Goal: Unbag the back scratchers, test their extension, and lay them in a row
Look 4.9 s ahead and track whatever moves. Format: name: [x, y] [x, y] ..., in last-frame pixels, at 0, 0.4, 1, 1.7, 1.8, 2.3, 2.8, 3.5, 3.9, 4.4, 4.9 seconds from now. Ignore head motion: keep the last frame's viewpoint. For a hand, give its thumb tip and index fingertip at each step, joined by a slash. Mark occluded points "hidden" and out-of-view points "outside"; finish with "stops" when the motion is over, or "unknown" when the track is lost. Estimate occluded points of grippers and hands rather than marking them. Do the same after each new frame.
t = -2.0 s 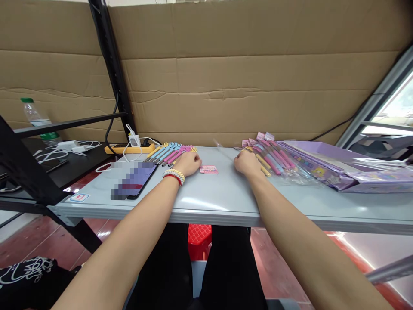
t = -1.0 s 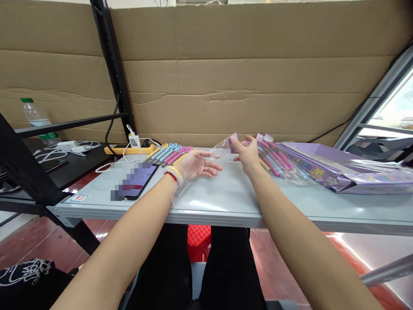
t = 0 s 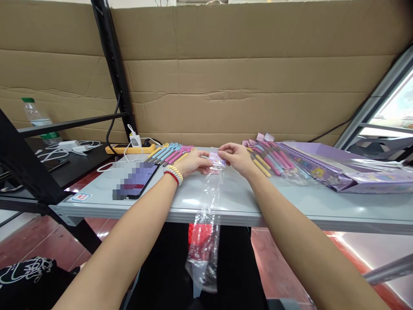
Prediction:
clear plastic bag: [206, 222] [200, 218] [200, 218] [193, 215] [195, 213] [202, 208] [198, 207] [196, 208] [195, 208] [197, 206] [199, 200]
small pink label card: [219, 159] [216, 160] [213, 162] [214, 160] [222, 151] [217, 156] [212, 165] stops
left hand: [214, 164]/[214, 159] [213, 164]/[206, 150] [208, 167]/[214, 154] [210, 168]/[211, 149] [208, 170]/[210, 150] [201, 156]/[201, 148] [201, 155]/[200, 147] [202, 158]/[203, 149] [201, 158]/[202, 150] [199, 160]/[199, 152] [193, 163]/[195, 156]
right hand: [217, 153]/[220, 153] [215, 149]/[220, 156] [217, 156]/[220, 156] [217, 157]/[220, 158] [223, 149]/[226, 152] [217, 155]/[222, 157] [212, 164]/[215, 163] [212, 166]/[215, 166] [213, 169]/[217, 170] [205, 172]/[210, 166] [213, 172]/[212, 170]

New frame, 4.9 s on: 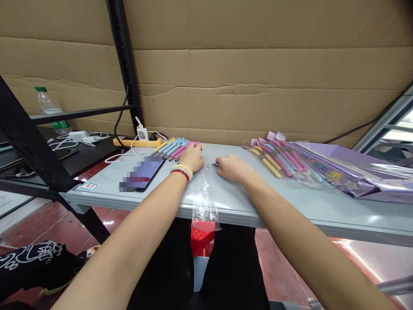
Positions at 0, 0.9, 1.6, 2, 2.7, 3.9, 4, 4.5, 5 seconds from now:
small pink label card: [217, 163] [219, 162] [218, 157] [218, 157] [220, 153] stops
stack of pink label cards: [217, 167] [219, 164] [218, 159] [218, 159] [220, 154] stops
left hand: [199, 159]/[202, 152] [211, 161]/[217, 159] [215, 158]/[217, 159] [214, 157]/[216, 157] [217, 155]/[220, 157] [224, 158]/[220, 152] [224, 158]/[221, 152] [225, 159]/[222, 153] [221, 159]/[220, 153]
right hand: [220, 169]/[219, 167] [223, 168]/[218, 162] [219, 162]/[218, 160] [218, 152]/[221, 162] [221, 148]/[223, 156] [223, 141]/[218, 156] stops

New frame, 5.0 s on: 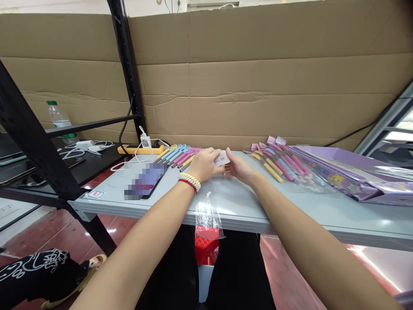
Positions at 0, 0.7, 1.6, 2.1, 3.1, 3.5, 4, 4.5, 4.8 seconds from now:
clear plastic bag: [208, 205] [208, 205] [208, 205] [208, 205] [208, 201] [193, 201] [223, 223] [228, 171] [212, 158]
small pink label card: [222, 158] [220, 161] [220, 163] [221, 168] [223, 170] stops
stack of pink label cards: [222, 159] [220, 163] [220, 165] [221, 169] stops
left hand: [222, 165]/[221, 159] [221, 169]/[219, 163] [217, 163]/[220, 164] [215, 167]/[219, 160] [198, 161]/[201, 159] [201, 168]/[203, 166] [217, 160]/[214, 153] [197, 144]/[197, 145] [181, 136]/[175, 136]
right hand: [223, 149]/[219, 164] [219, 161]/[226, 169] [222, 166]/[224, 161] [224, 171]/[226, 169] [227, 165]/[227, 162] [226, 167]/[226, 165] [221, 162]/[225, 168] [226, 170]/[224, 163] [241, 174]/[240, 168]

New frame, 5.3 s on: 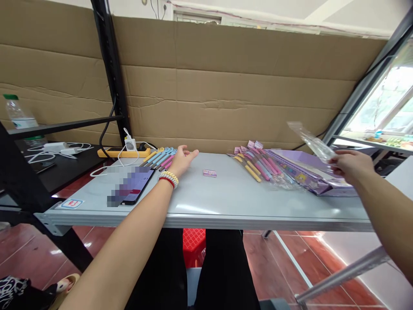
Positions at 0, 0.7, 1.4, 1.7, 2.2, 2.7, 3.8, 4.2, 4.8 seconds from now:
yellow telescopic back scratcher: [248, 169] [248, 169] [243, 161] [233, 153] [224, 151] [222, 154] [224, 150] [220, 151] [214, 152]
clear plastic bag with white header: [250, 171] [250, 171] [241, 160] [232, 152] [225, 150] [224, 152] [223, 147] stops
left hand: [197, 150]/[187, 147] [194, 167]/[197, 165] [196, 169]/[199, 170] [200, 162]/[199, 168] [208, 168]/[205, 166] [197, 155]/[198, 159] [205, 159]/[205, 157] [207, 160]/[206, 164] [203, 156]/[196, 163]
right hand: [330, 161]/[329, 152] [284, 153]/[286, 151] [242, 167]/[243, 167] [229, 152]/[232, 154] [220, 152]/[222, 153] [222, 153]/[221, 153] [224, 148]/[224, 149] [222, 148]/[223, 150] [225, 147]/[226, 148]

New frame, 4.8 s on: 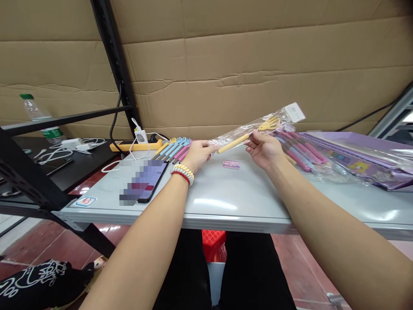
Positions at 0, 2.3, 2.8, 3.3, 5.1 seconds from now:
yellow telescopic back scratcher: [249, 135] [216, 125] [231, 144] [234, 143] [330, 129]
clear plastic bag with white header: [256, 128] [264, 161] [271, 170] stops
left hand: [222, 144]/[214, 153] [202, 135]/[202, 149] [210, 148]/[210, 158] [225, 150]/[229, 144] [201, 139]/[207, 138]
right hand: [251, 131]/[252, 133] [254, 156]/[259, 153] [245, 138]/[246, 139] [243, 136]/[240, 139] unknown

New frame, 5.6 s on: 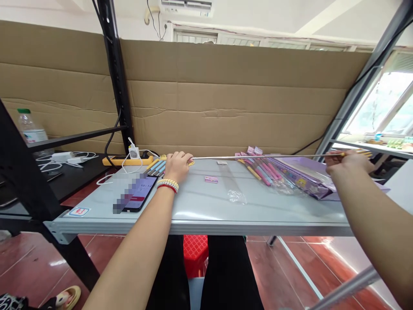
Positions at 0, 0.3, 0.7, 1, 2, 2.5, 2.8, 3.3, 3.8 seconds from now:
yellow telescopic back scratcher: [268, 157] [268, 159] [218, 159] [196, 161] [212, 156] [223, 160] [225, 162] [231, 165] [226, 158]
left hand: [189, 159]/[192, 160] [193, 163]/[192, 163] [199, 166]/[197, 168] [193, 163]/[190, 164] unknown

